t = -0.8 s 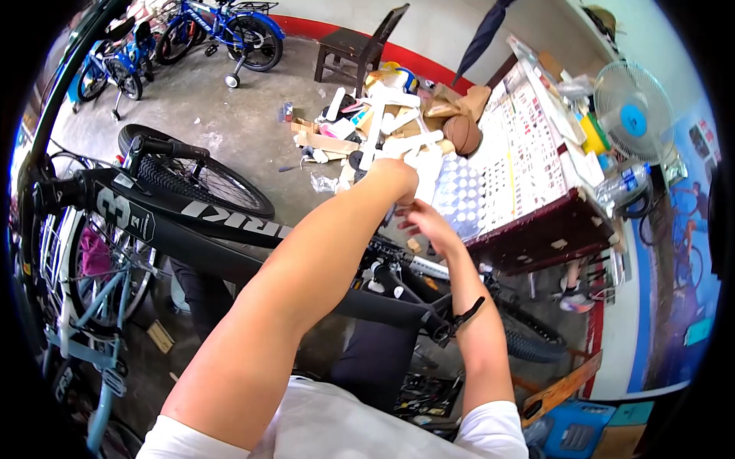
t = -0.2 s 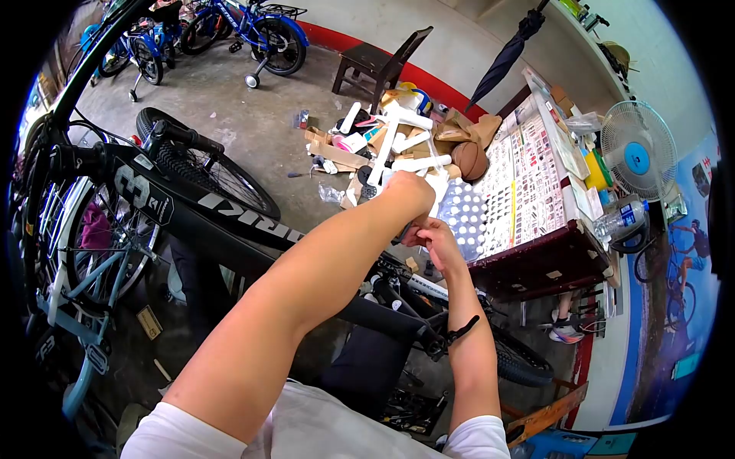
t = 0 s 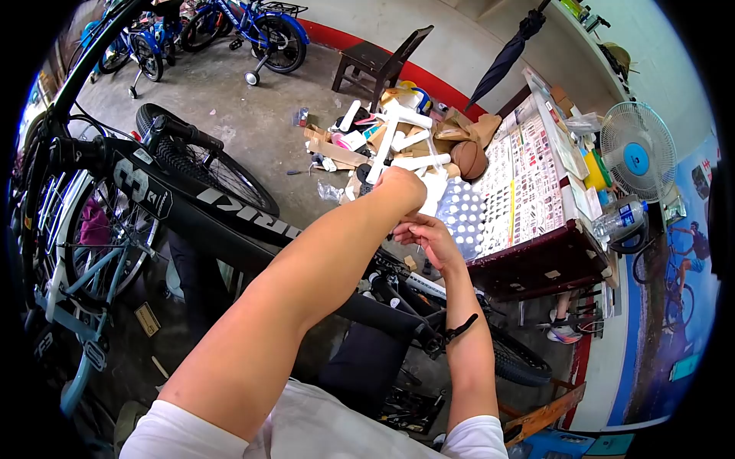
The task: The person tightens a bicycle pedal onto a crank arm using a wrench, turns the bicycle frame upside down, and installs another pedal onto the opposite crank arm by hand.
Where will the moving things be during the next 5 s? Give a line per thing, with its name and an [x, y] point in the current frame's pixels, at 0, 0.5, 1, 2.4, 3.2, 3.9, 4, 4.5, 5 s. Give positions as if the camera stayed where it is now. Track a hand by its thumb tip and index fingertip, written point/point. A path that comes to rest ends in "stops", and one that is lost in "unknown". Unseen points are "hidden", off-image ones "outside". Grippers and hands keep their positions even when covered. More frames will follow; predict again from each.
left hand: [400, 214]/[399, 205] [412, 204]/[404, 193] [393, 205]/[393, 190] [413, 213]/[411, 201] [404, 208]/[403, 197] [412, 213]/[394, 200] [398, 202]/[392, 193] [424, 209]/[400, 198] [382, 193]/[382, 187]

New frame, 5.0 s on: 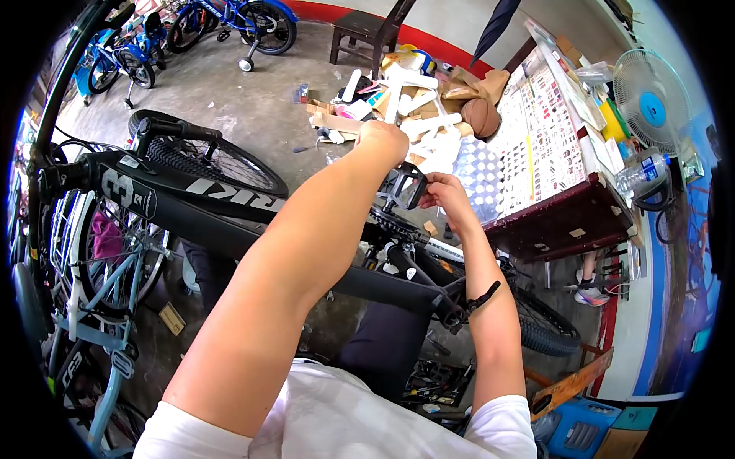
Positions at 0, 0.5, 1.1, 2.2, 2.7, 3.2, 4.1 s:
black bicycle pedal: [408, 187] [401, 188] hidden [420, 159] stops
black mountain bike: [239, 239] [239, 239] [239, 239] [306, 209] [333, 178] [361, 172] [389, 183]
left hand: [386, 157]/[387, 151] [407, 175]/[393, 164] [445, 174]/[446, 167] [341, 306]/[343, 300] [305, 302]/[304, 301] [305, 317]/[303, 315] [325, 288]/[324, 280]
right hand: [429, 187]/[418, 184] [433, 180]/[423, 177] [546, 235]/[536, 223] [466, 261]/[489, 240] [485, 223]/[491, 227] [491, 205]/[495, 212] [515, 185]/[506, 186]

